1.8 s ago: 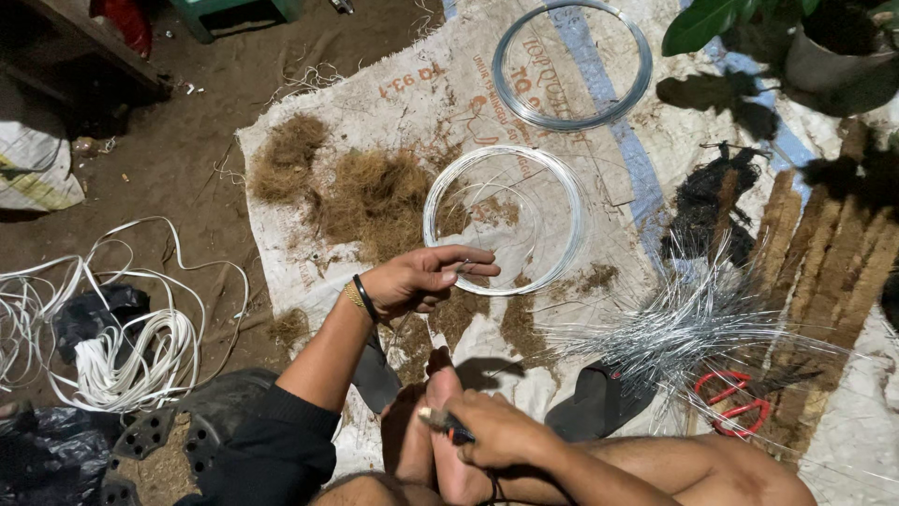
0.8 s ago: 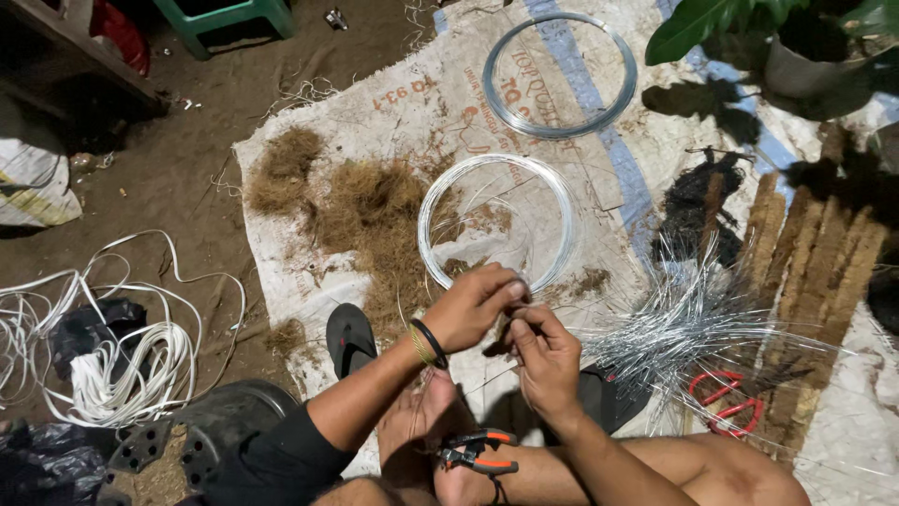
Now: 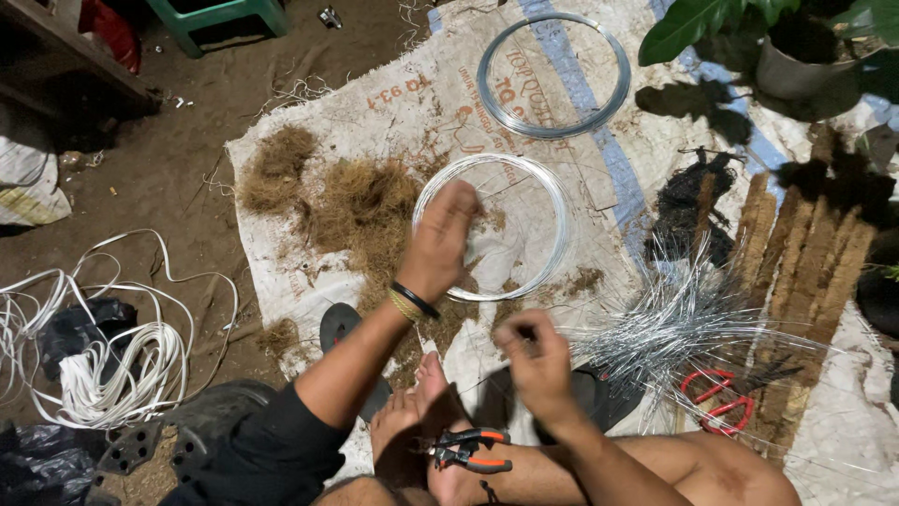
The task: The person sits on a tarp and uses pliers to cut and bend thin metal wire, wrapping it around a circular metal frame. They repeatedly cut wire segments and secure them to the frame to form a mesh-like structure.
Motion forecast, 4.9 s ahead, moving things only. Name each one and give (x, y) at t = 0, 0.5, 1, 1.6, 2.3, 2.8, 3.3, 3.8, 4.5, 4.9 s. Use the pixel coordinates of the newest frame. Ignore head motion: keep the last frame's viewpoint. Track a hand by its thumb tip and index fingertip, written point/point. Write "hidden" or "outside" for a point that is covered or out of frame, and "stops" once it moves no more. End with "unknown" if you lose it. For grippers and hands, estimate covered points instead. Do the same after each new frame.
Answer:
orange and black pliers: (461, 448) (449, 451) (494, 333) (538, 294) (546, 291) (532, 293) (534, 300) (537, 299) (523, 302) (452, 414)
small bundle of wire strands: (457, 225) (377, 178) (380, 191) (487, 291) (495, 294) (494, 292) (492, 292) (492, 292) (488, 292) (436, 243)
left hand: (471, 197)/(478, 217) (373, 165)/(393, 181) (387, 177)/(395, 198) (499, 278)/(482, 285) (501, 275)/(500, 298) (506, 282)/(499, 286) (502, 279)/(493, 284) (499, 280)/(493, 284) (496, 281)/(497, 277) (440, 213)/(446, 231)
right hand: (498, 328)/(502, 325) (469, 469)/(446, 421) (494, 345)/(489, 303) (521, 313)/(540, 271) (524, 319)/(538, 266) (521, 322)/(533, 273) (524, 325)/(534, 272) (524, 322)/(536, 271) (515, 328)/(525, 277) (453, 435)/(435, 396)

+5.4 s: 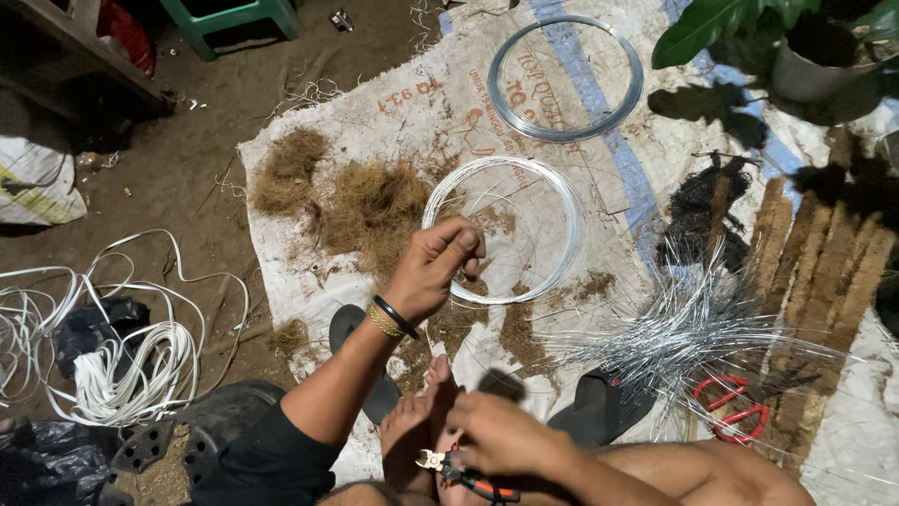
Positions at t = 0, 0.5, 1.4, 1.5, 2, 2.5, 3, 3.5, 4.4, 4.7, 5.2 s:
small bundle of wire strands: (466, 267) (524, 296) (527, 301) (526, 297) (494, 246) (464, 223) (429, 218) (422, 234) (413, 257) (410, 248) (411, 250)
left hand: (474, 234)/(478, 255) (523, 261)/(541, 275) (527, 280)/(535, 274) (525, 273)/(533, 271) (447, 169)/(455, 169) (403, 113)/(412, 116) (344, 106)/(351, 111) (337, 178)/(313, 174) (491, 313)/(494, 315) (487, 291)/(496, 297) (480, 283)/(486, 283)
right hand: (459, 460)/(456, 429) (510, 321)/(527, 289) (537, 315)/(529, 316) (535, 311)/(527, 313) (528, 296)/(519, 297) (516, 299)/(512, 298) (511, 309)/(504, 314) (516, 306)/(515, 310) (524, 320)/(517, 316) (516, 326)/(513, 302) (539, 302)/(539, 295)

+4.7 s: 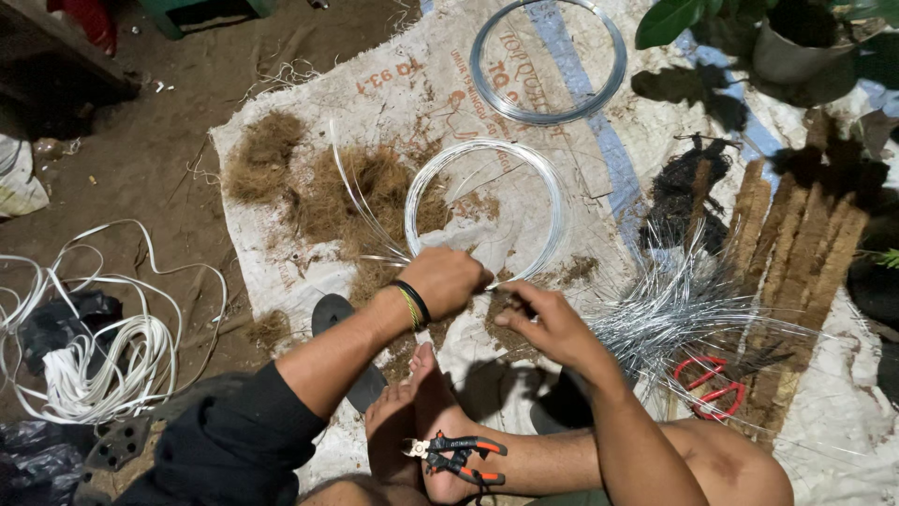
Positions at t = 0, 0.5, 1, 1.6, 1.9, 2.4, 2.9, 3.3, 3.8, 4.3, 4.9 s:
small bundle of wire strands: (389, 245) (390, 246) (489, 282) (513, 292) (518, 300) (504, 274) (406, 221) (376, 219) (384, 261) (460, 299) (447, 281)
left hand: (469, 286)/(478, 291) (461, 278)/(467, 278) (486, 291)/(499, 287) (531, 295)/(531, 292) (535, 307)/(528, 301) (523, 228)/(525, 235) (346, 127)/(365, 141) (289, 140)/(311, 147) (313, 215)/(324, 216) (471, 306)/(475, 306) (441, 278)/(450, 273)
right hand: (498, 320)/(495, 296) (520, 296)/(521, 288) (548, 282)/(543, 278) (569, 276)/(565, 271) (567, 282)/(561, 281) (485, 318)/(485, 286) (482, 309)/(478, 302) (483, 311)/(477, 304) (486, 308)/(483, 312) (498, 313)/(490, 305) (456, 485)/(442, 434)

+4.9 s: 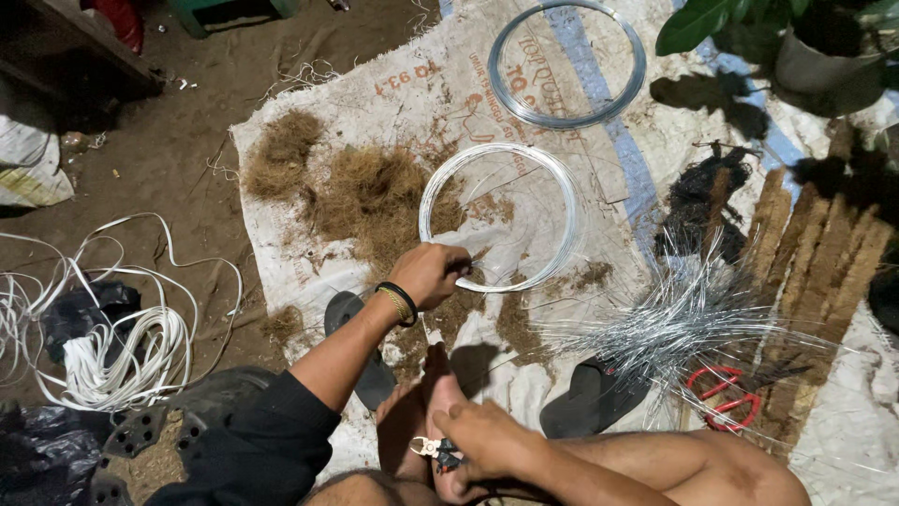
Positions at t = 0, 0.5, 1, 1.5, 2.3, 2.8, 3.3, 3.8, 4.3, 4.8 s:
orange and black pliers: (449, 453) (491, 346) (507, 317) (511, 314) (514, 315) (521, 316) (466, 368) (452, 443) (465, 455) (465, 455)
small bundle of wire strands: (461, 275) (464, 275) (481, 283) (487, 283) (487, 283) (493, 290) (457, 252) (490, 286) (537, 298) (609, 298)
left hand: (455, 272)/(464, 268) (461, 264)/(468, 261) (467, 280)/(483, 263) (472, 291)/(487, 279) (481, 286)/(484, 281) (491, 306)/(525, 276) (449, 234)/(455, 207) (490, 286)/(488, 276) (537, 423)/(534, 410) (552, 256)/(534, 201)
right hand: (461, 478)/(449, 427) (481, 345)/(479, 327) (489, 328)/(498, 305) (497, 322)/(508, 300) (498, 321)/(507, 303) (502, 323)/(512, 310) (459, 391)/(454, 348) (476, 466)/(460, 428) (523, 317)/(510, 295) (600, 324)/(590, 323)

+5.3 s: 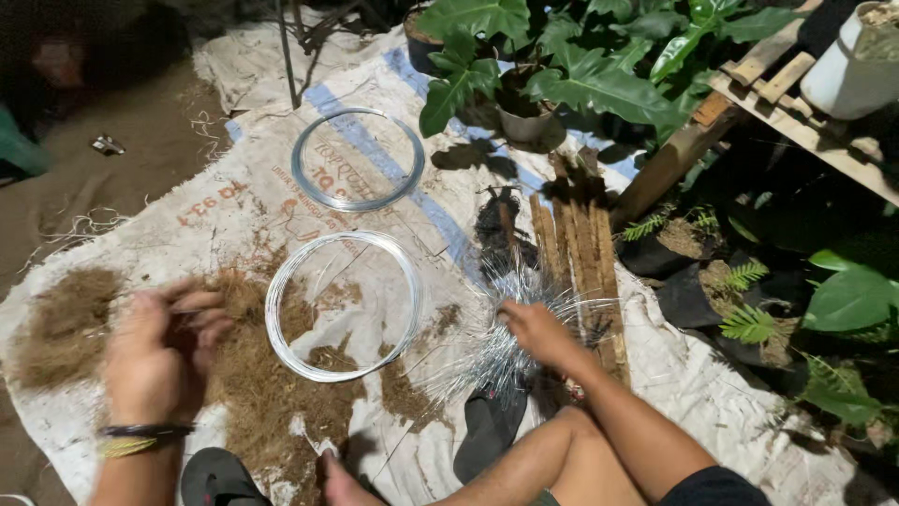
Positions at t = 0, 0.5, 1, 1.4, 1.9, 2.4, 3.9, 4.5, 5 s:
small bundle of wire strands: (513, 292) (569, 199) (577, 192) (611, 265) hidden hidden hidden hidden hidden
long thin wire strand: hidden hidden (335, 317) (320, 318) (310, 312) (314, 319) (261, 176) (185, 164) (201, 149)
left hand: (139, 294)/(194, 282) (310, 324)/(314, 318) (332, 323)/(331, 324) (317, 326)/(319, 327) (304, 327)/(308, 325) (310, 328)/(312, 327) outside/(30, 190) unknown
right hand: (504, 322)/(502, 317) (553, 254)/(539, 259) (580, 230)/(580, 224) (611, 307)/(602, 296) (607, 304)/(582, 294) (530, 333)/(526, 296) (540, 200)/(538, 176) (550, 215)/(541, 196) (609, 149)/(595, 136)

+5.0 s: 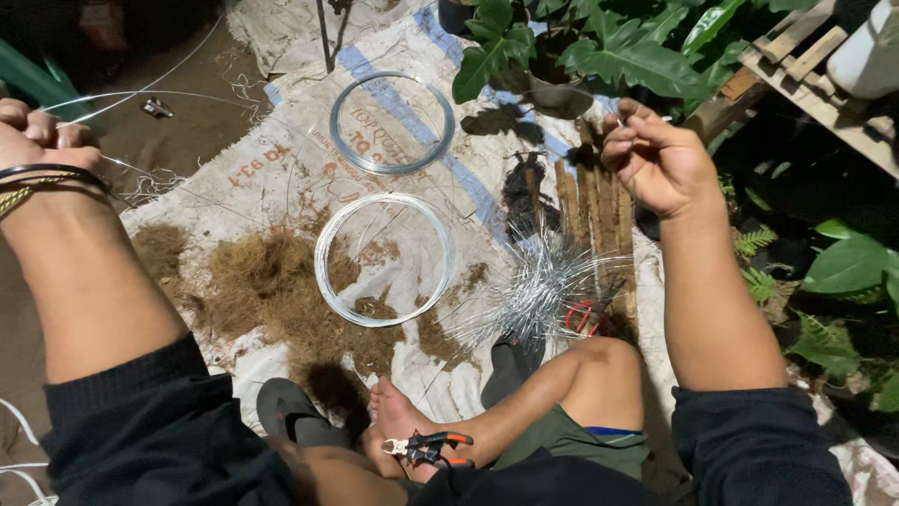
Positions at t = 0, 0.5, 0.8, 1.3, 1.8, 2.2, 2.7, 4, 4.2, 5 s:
long thin wire strand: (239, 104) (211, 72) (248, 62) (273, 79) (340, 165) (444, 144) (513, 235) (488, 210) (480, 183) (449, 194)
left hand: outside (88, 44)/(111, 58) (144, 31)/(176, 40) (206, 44)/(235, 56) (255, 38)/(275, 52) (359, 128)/(358, 123) (500, 284)/(496, 284) (446, 210)/(453, 205) (439, 210)/(445, 205) (376, 185)/(385, 184)
right hand: (638, 116)/(625, 102) (565, 156)/(562, 139) (490, 207)/(483, 196) (415, 265)/(424, 239) (391, 264)/(384, 265) (529, 177)/(516, 181) (553, 159)/(524, 162) (509, 263)/(505, 235) (558, 303)/(498, 270) (522, 250)/(517, 240)

